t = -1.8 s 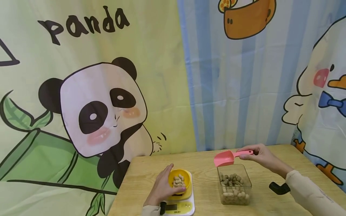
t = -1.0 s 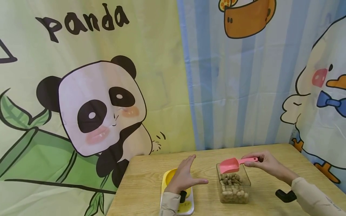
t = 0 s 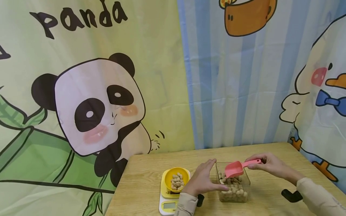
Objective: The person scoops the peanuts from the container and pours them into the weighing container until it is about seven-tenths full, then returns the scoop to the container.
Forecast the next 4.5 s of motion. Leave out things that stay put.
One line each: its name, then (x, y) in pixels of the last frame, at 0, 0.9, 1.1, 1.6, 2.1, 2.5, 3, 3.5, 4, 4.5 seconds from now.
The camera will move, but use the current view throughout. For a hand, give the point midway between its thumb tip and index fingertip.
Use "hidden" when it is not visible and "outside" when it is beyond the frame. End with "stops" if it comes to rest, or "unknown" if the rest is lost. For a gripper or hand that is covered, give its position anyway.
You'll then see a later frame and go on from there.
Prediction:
pink plastic scoop: (238, 168) (238, 173) (238, 173) (239, 176) (237, 170) (237, 173) (235, 173) stops
right hand: (247, 164) (241, 173) (241, 172) (244, 173) (241, 170) (242, 172) (239, 173) (237, 173) (239, 173) (235, 173)

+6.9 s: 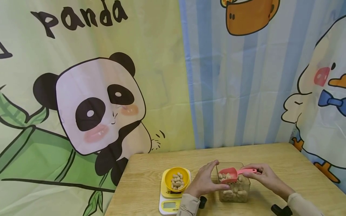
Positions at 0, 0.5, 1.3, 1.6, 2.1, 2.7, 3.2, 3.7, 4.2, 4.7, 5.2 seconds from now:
pink plastic scoop: (233, 174) (234, 173) (236, 170) (237, 168) (236, 167) (235, 164) (234, 158) (227, 147) (209, 143) (196, 148) (189, 158)
scoopful of peanuts: (225, 176) (227, 174) (229, 171) (229, 168) (228, 167) (227, 165) (226, 158) (219, 148) (202, 144) (190, 150) (184, 161)
left hand: (223, 173) (223, 173) (223, 173) (215, 169) (193, 166) (175, 172) (173, 178) unknown
right hand: (243, 172) (245, 171) (248, 169) (248, 167) (247, 166) (246, 163) (245, 158) (238, 147) (219, 142) (205, 146) (197, 155)

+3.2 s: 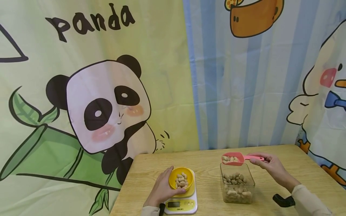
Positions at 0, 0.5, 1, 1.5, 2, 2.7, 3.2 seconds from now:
pink plastic scoop: (238, 158) (231, 148) (213, 143) (201, 148) (194, 158) (194, 166) (196, 162)
scoopful of peanuts: (230, 159) (223, 149) (206, 145) (195, 150) (188, 161) (183, 177) (182, 179)
right hand: (250, 158) (243, 147) (223, 142) (209, 147) (201, 155) (198, 163) (202, 158)

